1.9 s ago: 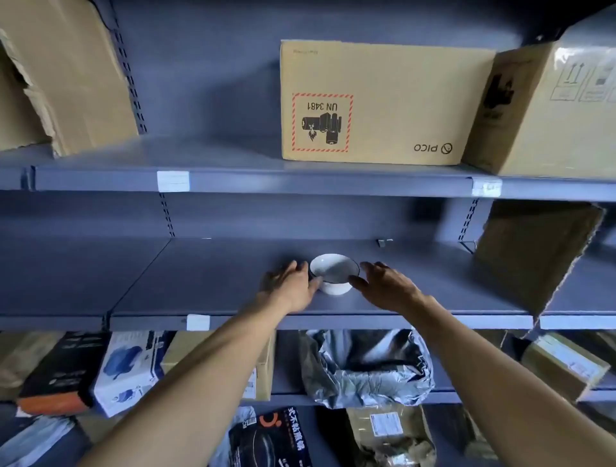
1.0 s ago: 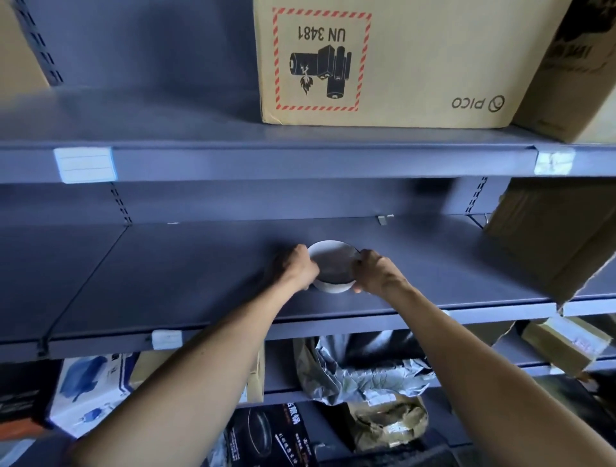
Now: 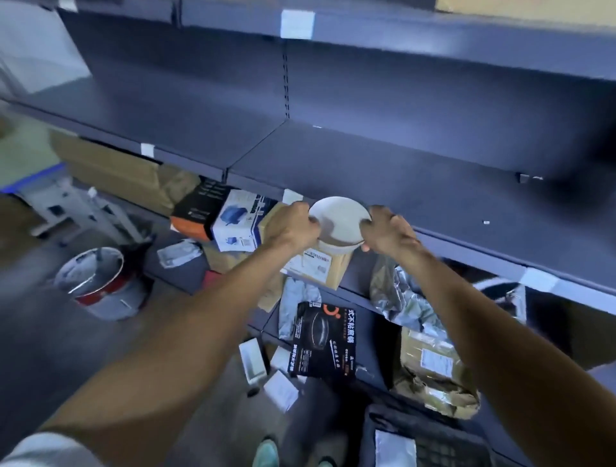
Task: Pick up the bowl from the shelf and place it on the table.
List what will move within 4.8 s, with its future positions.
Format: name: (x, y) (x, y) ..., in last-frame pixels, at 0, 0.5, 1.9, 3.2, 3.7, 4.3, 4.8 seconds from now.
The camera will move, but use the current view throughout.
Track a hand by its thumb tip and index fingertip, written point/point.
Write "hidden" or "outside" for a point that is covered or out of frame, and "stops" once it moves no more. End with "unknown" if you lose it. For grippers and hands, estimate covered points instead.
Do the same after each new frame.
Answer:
white bowl with dark rim: (339, 224) (203, 280) outside outside outside outside outside
left hand: (308, 218)/(308, 222) (172, 287)/(172, 290) outside outside outside outside outside
right hand: (368, 225)/(368, 224) (226, 268)/(233, 267) outside outside outside outside outside

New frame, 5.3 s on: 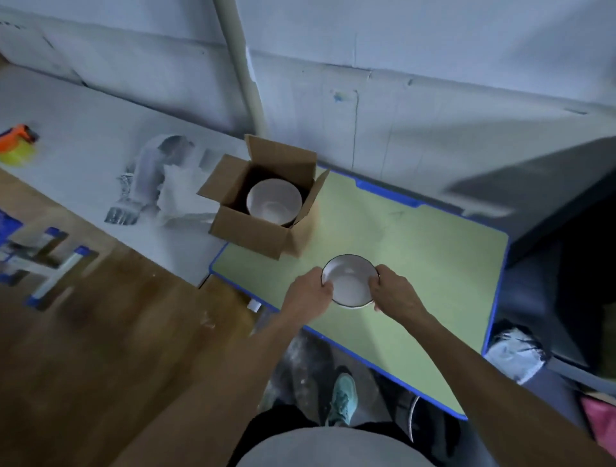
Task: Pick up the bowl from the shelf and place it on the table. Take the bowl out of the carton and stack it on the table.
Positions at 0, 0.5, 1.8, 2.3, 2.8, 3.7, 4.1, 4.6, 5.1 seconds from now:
white bowl with dark rim: (349, 281) (392, 274) (379, 254) (365, 260) stops
white bowl with pink rim: (274, 202) (274, 202) (274, 202) (274, 202) (274, 202) (269, 200) (264, 193) (306, 175) (389, 239)
left hand: (326, 280)/(321, 286) (368, 264)/(363, 268) (365, 247)/(363, 235) (327, 192)/(335, 188) (246, 178)/(251, 167) (251, 184)/(261, 174) (252, 172)/(255, 166) (290, 143)/(294, 140) (360, 215)/(373, 205)
right hand: (377, 277)/(375, 282) (417, 284)/(417, 285) (397, 266)/(408, 257) (373, 211)/(380, 192) (273, 179)/(274, 162) (288, 199)/(294, 192) (288, 191)/(296, 183) (344, 179)/(350, 171) (425, 252)/(431, 241)

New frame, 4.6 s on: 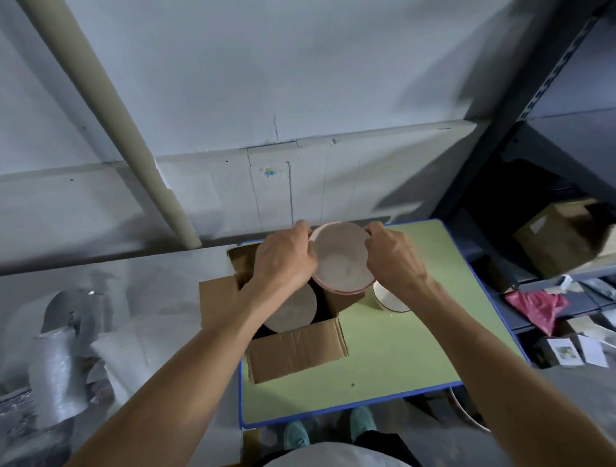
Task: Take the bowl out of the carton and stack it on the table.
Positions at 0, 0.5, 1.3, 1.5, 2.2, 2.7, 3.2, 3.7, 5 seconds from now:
white bowl with pink rim: (342, 257) (426, 271) (401, 284) (401, 283) (401, 296) stops
white bowl with dark rim: (291, 308) (291, 308) (291, 308) (291, 308) (291, 308) (286, 302) (282, 302) (303, 267) (406, 277)
left hand: (310, 236)/(307, 231) (391, 265)/(391, 251) (376, 287)/(371, 273) (378, 285)/(371, 273) (338, 248)/(334, 245) (263, 300)/(259, 289) (257, 291)/(256, 292) (269, 261)/(268, 254) (376, 270)/(374, 260)
right hand: (377, 243)/(371, 234) (456, 266)/(448, 255) (424, 284)/(415, 270) (424, 286)/(414, 268) (368, 242)/(359, 225) (303, 289)/(299, 281) (302, 296)/(298, 277) (328, 253)/(324, 234) (430, 280)/(420, 261)

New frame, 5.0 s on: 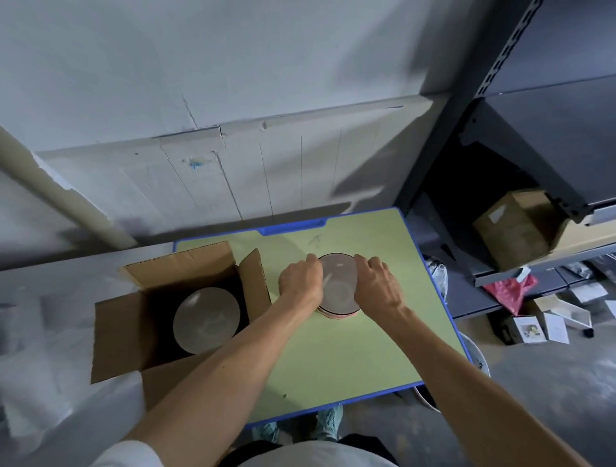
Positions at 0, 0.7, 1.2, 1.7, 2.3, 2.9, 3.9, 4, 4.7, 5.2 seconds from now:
white bowl with dark rim: (338, 284) (326, 305) stops
white bowl with dark rim: (206, 320) (206, 320) (206, 320) (202, 317) (179, 303) (317, 259) (339, 281) (337, 281) (329, 297) (329, 297)
left hand: (307, 276)/(308, 264) (279, 236)/(273, 237) (163, 296)/(162, 296) (182, 313)/(185, 310) (149, 296)/(150, 287) (277, 243)/(281, 230) (307, 276)/(309, 264) (310, 274)/(311, 263) (170, 320)/(168, 310) (189, 328)/(191, 311)
right hand: (367, 285)/(359, 263) (319, 265)/(312, 241) (207, 295)/(202, 286) (215, 319)/(220, 295) (214, 290)/(210, 254) (360, 264)/(353, 238) (370, 289)/(365, 264) (363, 284)/(359, 260) (195, 303)/(191, 293) (216, 321)/(224, 312)

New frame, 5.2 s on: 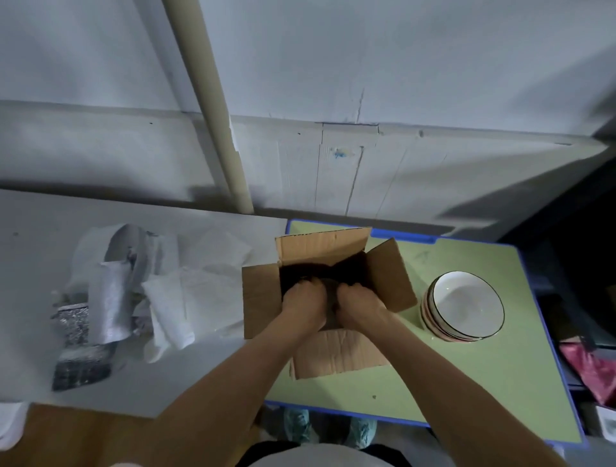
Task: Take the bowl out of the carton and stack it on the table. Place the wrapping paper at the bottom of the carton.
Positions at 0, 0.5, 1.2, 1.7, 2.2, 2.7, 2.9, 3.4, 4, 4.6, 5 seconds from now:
white bowl with dark rim: (330, 300) (330, 294) (338, 283) (449, 261) (477, 293) (458, 300) (456, 300) (475, 300) stops
left hand: (313, 303)/(314, 288) (323, 303)/(313, 279) (307, 266)/(312, 250) (416, 239)/(424, 221) (465, 276)/(461, 259) (445, 288)/(445, 272) (450, 288)/(445, 272) (392, 278)/(387, 268) (297, 296)/(290, 263) (217, 280)/(215, 262) (185, 314)/(188, 295)
right hand: (338, 305)/(342, 298) (336, 305)/(343, 289) (380, 284)/(368, 257) (508, 275)/(495, 244) (528, 311)/(520, 287) (509, 316)/(501, 292) (504, 310)/(500, 288) (441, 274)/(436, 258) (319, 295)/(316, 280) (241, 282)/(239, 262) (214, 334)/(210, 318)

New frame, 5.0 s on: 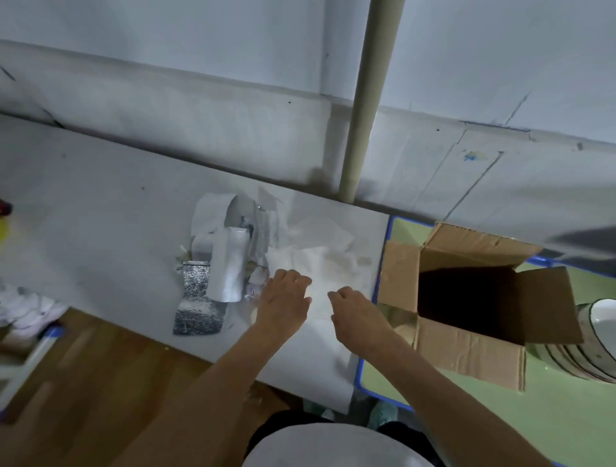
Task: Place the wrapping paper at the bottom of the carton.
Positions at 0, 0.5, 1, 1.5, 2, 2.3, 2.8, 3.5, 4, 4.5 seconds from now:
white wrapping paper sheet: (303, 274) (312, 277) (314, 273) (328, 214) (378, 227) (401, 244) (481, 297) (479, 288) (470, 300) (495, 293)
left hand: (309, 291)/(310, 273) (304, 311)/(308, 312) (304, 279)/(311, 274) (292, 227)/(307, 220) (327, 226)/(346, 230) (350, 250)/(366, 229) (441, 278)/(449, 259) (440, 305)/(430, 289) (433, 302)/(428, 296) (451, 282)/(460, 276)
right hand: (338, 315)/(331, 299) (342, 327)/(337, 307) (334, 296)/(328, 289) (352, 258)/(345, 242) (401, 247)/(403, 229) (428, 262)/(425, 238) (519, 302)/(503, 279) (473, 316)/(476, 295) (464, 314)/(458, 307) (488, 311)/(474, 298)

